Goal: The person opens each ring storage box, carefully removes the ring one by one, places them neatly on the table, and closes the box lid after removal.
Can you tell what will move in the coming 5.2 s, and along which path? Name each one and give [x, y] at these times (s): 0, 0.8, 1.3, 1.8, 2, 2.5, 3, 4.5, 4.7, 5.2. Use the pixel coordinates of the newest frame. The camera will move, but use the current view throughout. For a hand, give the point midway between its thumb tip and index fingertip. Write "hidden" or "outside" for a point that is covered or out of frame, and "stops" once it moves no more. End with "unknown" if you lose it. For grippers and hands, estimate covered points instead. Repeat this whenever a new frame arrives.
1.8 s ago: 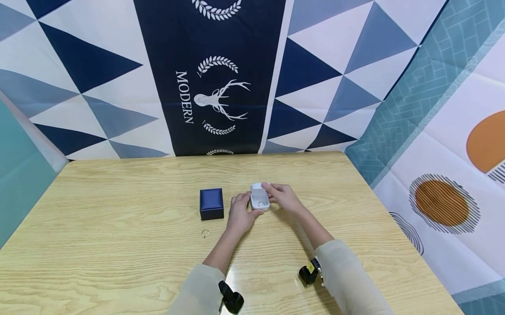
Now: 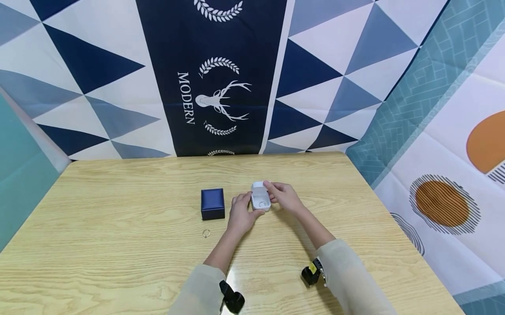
right hand: [274, 184] [276, 190] [274, 195] [271, 200] stops

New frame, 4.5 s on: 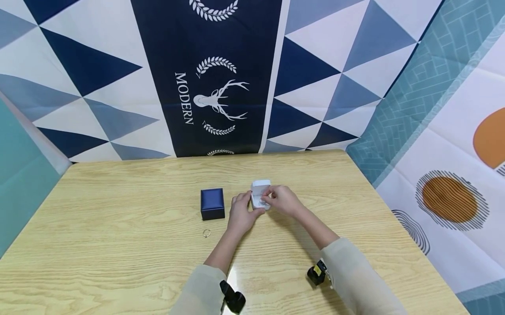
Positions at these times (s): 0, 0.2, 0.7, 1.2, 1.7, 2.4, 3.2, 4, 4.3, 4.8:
small silver ring: [263, 202] [263, 202] [264, 205] [265, 210] [264, 215] [264, 218] [263, 221] stops
right hand: [271, 199] [271, 200] [271, 203] [272, 207] [271, 212] [271, 215] [270, 219] stops

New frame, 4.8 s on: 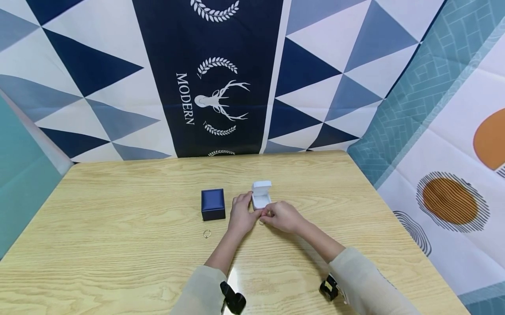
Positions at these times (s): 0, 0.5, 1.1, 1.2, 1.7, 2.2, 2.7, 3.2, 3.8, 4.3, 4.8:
right hand: [270, 220] [270, 220] [270, 221] [270, 221] [271, 217] [273, 211] [277, 201] [282, 191] [281, 184] [279, 181] [277, 181]

